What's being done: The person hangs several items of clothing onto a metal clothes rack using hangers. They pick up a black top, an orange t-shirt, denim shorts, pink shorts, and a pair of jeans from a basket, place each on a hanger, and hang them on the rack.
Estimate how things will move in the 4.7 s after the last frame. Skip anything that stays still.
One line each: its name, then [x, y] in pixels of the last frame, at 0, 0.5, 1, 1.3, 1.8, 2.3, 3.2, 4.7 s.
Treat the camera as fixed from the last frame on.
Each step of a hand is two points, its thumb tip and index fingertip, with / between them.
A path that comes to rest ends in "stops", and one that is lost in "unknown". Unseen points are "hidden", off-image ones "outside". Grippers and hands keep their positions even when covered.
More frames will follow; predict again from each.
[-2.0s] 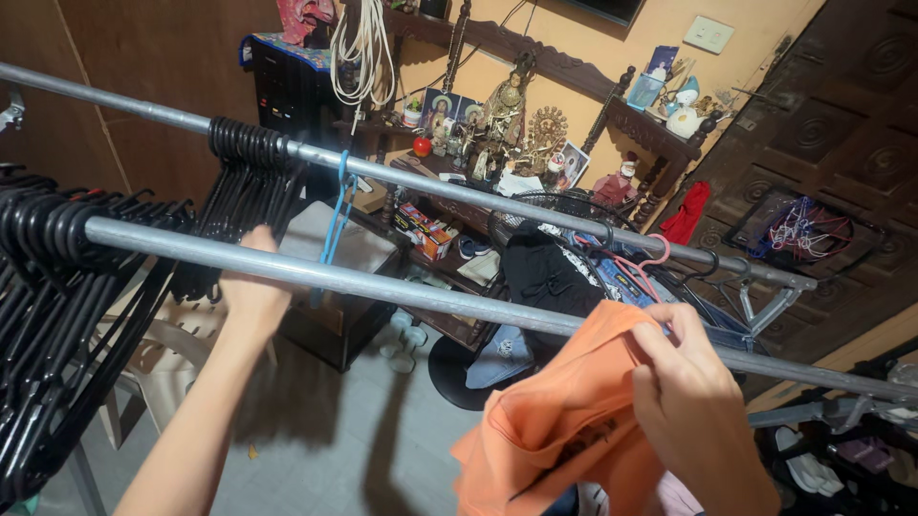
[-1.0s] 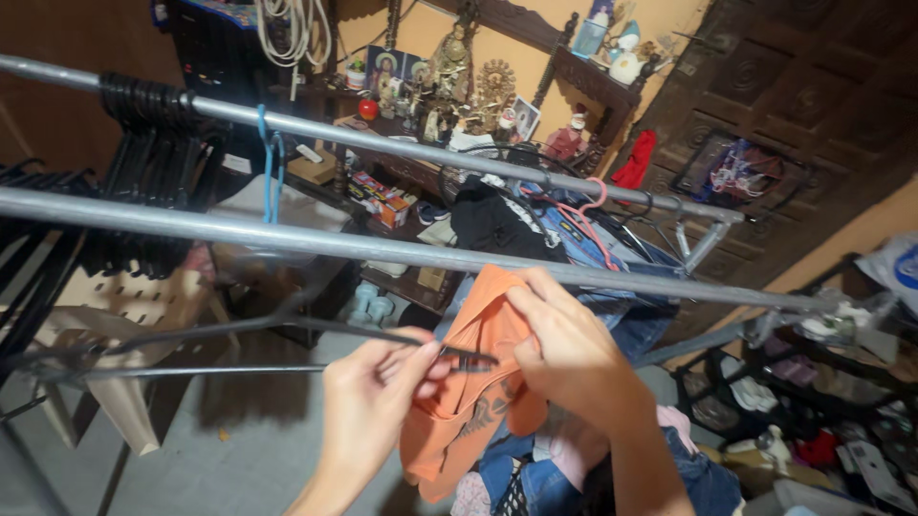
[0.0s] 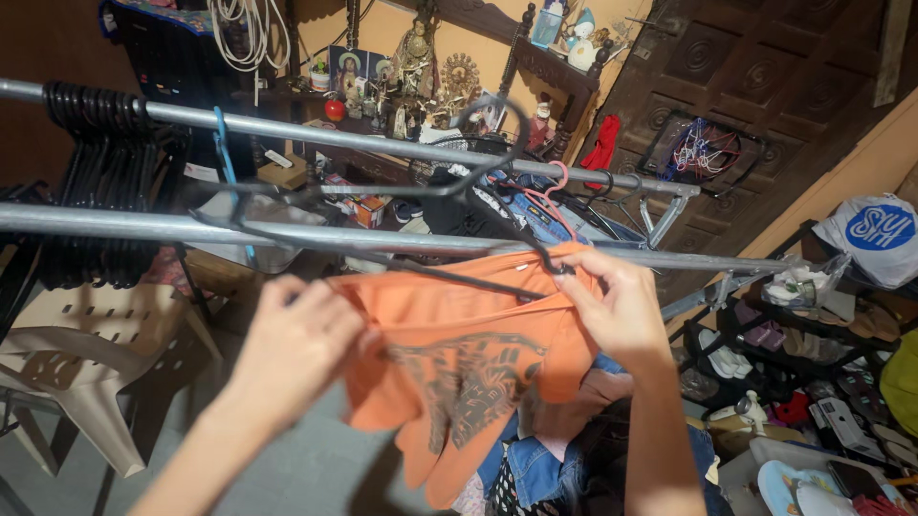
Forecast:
orange printed t-shirt: [456, 370] [406, 381] [396, 400] [413, 404] [423, 395] [433, 403] [416, 393] [410, 387]
black plastic hanger: [423, 229] [404, 241] [372, 249] [404, 251] [468, 315] [488, 283] [471, 290] [442, 278]
left hand: [371, 340]/[353, 332] [352, 259]/[331, 271] [329, 238]/[328, 256] [365, 246]/[365, 261] [353, 346]/[341, 302] [294, 331]/[276, 300] [354, 286]/[352, 244] [320, 278]/[316, 261]
right hand: [559, 275]/[557, 257] [516, 320]/[514, 299] [501, 360]/[492, 308] [469, 338]/[479, 314] [550, 323]/[544, 302] [565, 302]/[563, 277] [535, 288]/[540, 269] [562, 302]/[556, 288]

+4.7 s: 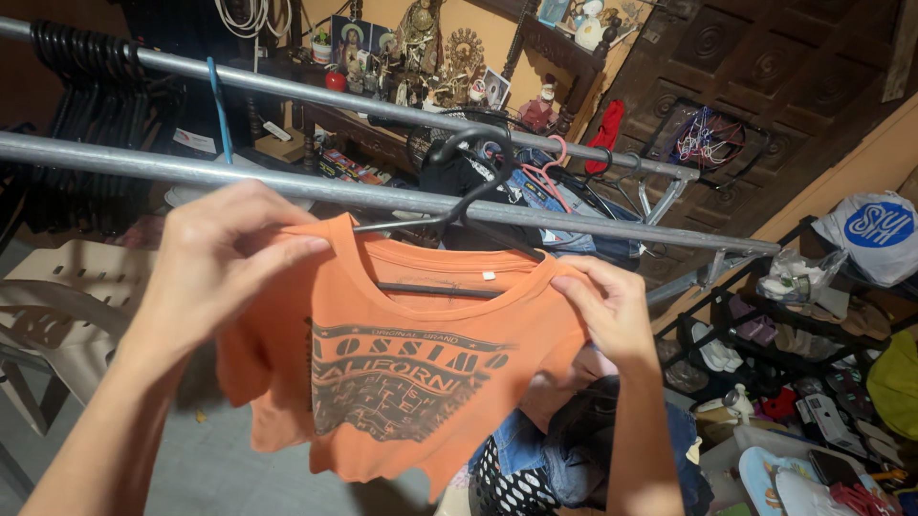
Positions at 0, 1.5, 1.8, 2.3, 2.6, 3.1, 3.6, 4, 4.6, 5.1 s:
orange printed t-shirt: [402, 358] [391, 362] [385, 420] [392, 369] [405, 319] [437, 254] [434, 256] stops
black plastic hanger: [438, 251] [425, 389] [412, 357] [422, 301] [431, 240] [456, 180] [458, 184] [454, 184] stops
left hand: [313, 242]/[310, 225] [298, 333]/[310, 309] [303, 344]/[303, 334] [343, 277]/[338, 272] [368, 215]/[366, 213] [405, 167]/[397, 168] [406, 166]/[404, 163] [390, 161]/[399, 154] [378, 156]/[384, 150] [397, 175]/[396, 170]
right hand: [558, 282]/[553, 268] [557, 352]/[548, 340] [503, 379]/[501, 366] [484, 311]/[491, 304] [496, 270]/[499, 268] [507, 205]/[513, 205] [498, 214]/[502, 216] [493, 221]/[498, 223] [497, 223]/[502, 224] [500, 242]/[503, 238]

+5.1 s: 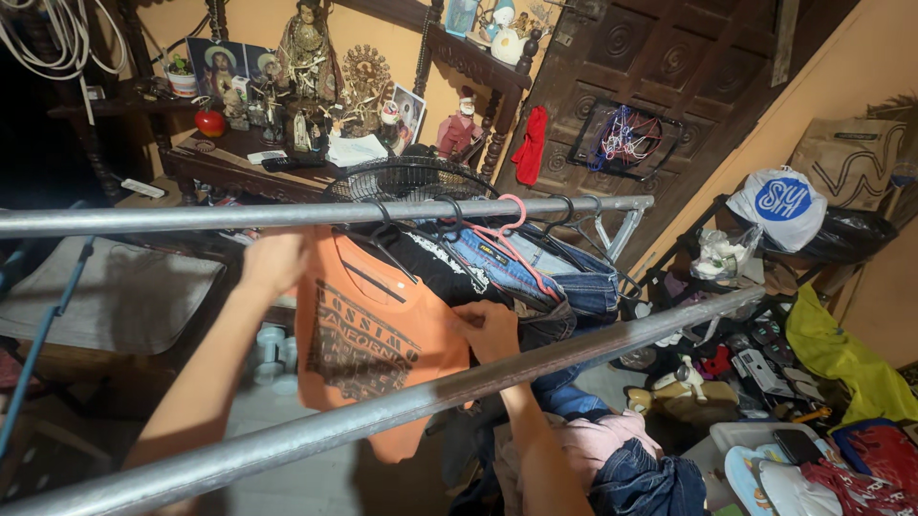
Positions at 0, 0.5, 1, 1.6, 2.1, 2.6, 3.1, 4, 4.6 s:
orange printed t-shirt: [373, 337] [365, 339] [372, 337] [360, 311] stops
black plastic hanger: [376, 261] [364, 264] [361, 252] [370, 294] [370, 294] hidden hidden hidden hidden
blue denim shorts with elastic waist: [643, 480] [643, 480] [643, 480] [643, 480] [643, 480] outside outside outside outside
left hand: [303, 247]/[300, 240] [338, 244]/[350, 230] [336, 258]/[337, 223] outside outside outside/[588, 515] outside outside outside
right hand: [453, 318]/[455, 309] [468, 301]/[463, 291] [470, 330]/[471, 309] outside outside outside outside outside outside

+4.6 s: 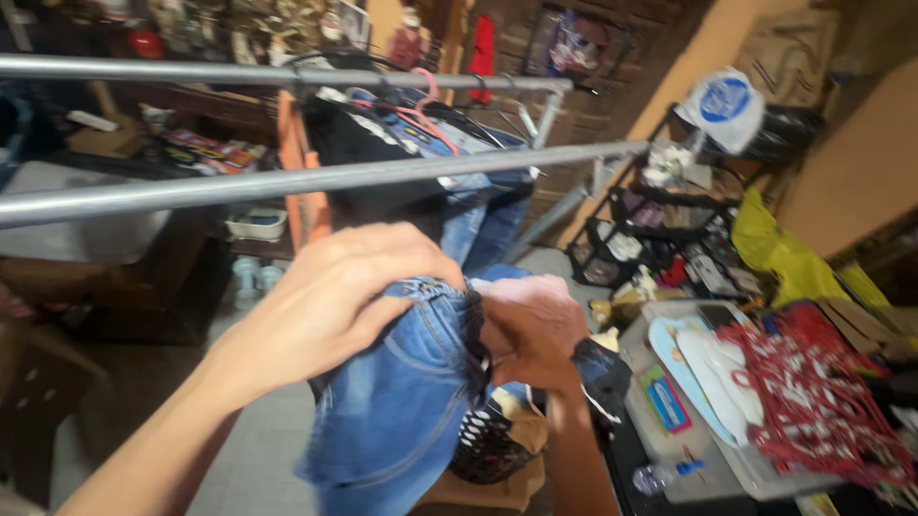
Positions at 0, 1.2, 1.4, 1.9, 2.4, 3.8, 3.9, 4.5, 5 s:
blue denim shorts with elastic waist: [394, 401] [311, 337] [325, 339] [303, 364] [261, 365] [327, 328] [327, 326] [335, 316] [350, 323]
left hand: [413, 302]/[449, 280] [35, 381]/[42, 323] outside/[54, 347] [7, 428]/[43, 397] outside outside outside outside outside
right hand: [499, 376]/[469, 309] [434, 271]/[413, 245] [449, 273]/[416, 257] [409, 265]/[377, 255] [368, 284]/[311, 269] [355, 266]/[304, 233] [362, 266]/[312, 233] [372, 254]/[322, 224] [399, 283]/[361, 256]

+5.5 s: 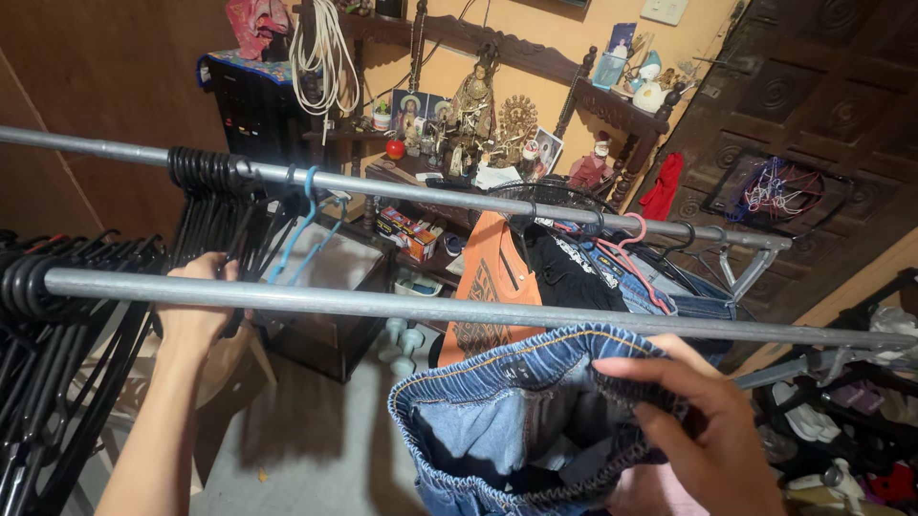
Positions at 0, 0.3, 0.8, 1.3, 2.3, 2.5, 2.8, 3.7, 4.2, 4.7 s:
blue denim shorts with elastic waist: [524, 427] [518, 434] [521, 483] [513, 496] outside outside outside [522, 482] [470, 493] [466, 486]
black plastic hanger: [247, 241] [231, 270] [192, 450] [181, 466] outside [272, 473] [341, 434] [517, 332] [561, 378] [531, 404]
left hand: [236, 263]/[225, 261] [205, 312]/[194, 312] [145, 494]/[140, 499] outside [460, 500]/[445, 489] [531, 475]/[521, 465] [576, 471]/[560, 436] [373, 496]/[330, 463] [301, 447]/[233, 456] [318, 438]/[277, 417]
right hand: [652, 420]/[612, 376] [651, 414]/[613, 372] [645, 441]/[604, 397] [629, 438]/[586, 395] [605, 491]/[574, 423] outside/[563, 435] [571, 487]/[571, 443] [683, 426]/[675, 410] [668, 432]/[665, 412] [664, 428]/[659, 404]

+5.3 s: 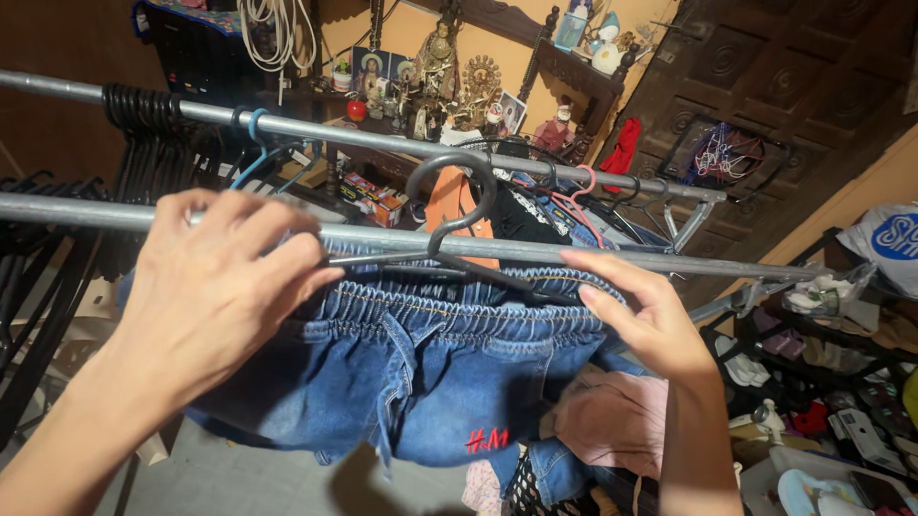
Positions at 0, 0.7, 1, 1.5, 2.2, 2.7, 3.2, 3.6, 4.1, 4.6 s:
blue denim shorts with elastic waist: [402, 365] [333, 339] [286, 358] [350, 379] [394, 387] [413, 292] [420, 221] [417, 222] [427, 228] [429, 224]
black plastic hanger: [427, 265] [317, 246] [308, 255] [379, 308] [396, 331] [415, 231] [439, 168] [429, 168] [433, 174] [436, 180]
left hand: [335, 279]/[307, 263] [231, 264]/[209, 249] [239, 272]/[219, 255] [231, 321]/[230, 288] [310, 325]/[310, 302] [353, 258]/[351, 219] [349, 268]/[351, 245] [353, 274]/[352, 261] [407, 268]/[411, 254] [392, 285]/[389, 272]
right hand: [583, 296]/[569, 259] [553, 256]/[536, 252] [484, 326]/[490, 293] [527, 393]/[543, 353] [481, 413]/[490, 394] [452, 302]/[464, 296] [458, 225]/[468, 224] [448, 226]/[467, 222] [470, 266]/[471, 253] [475, 279]/[502, 257]

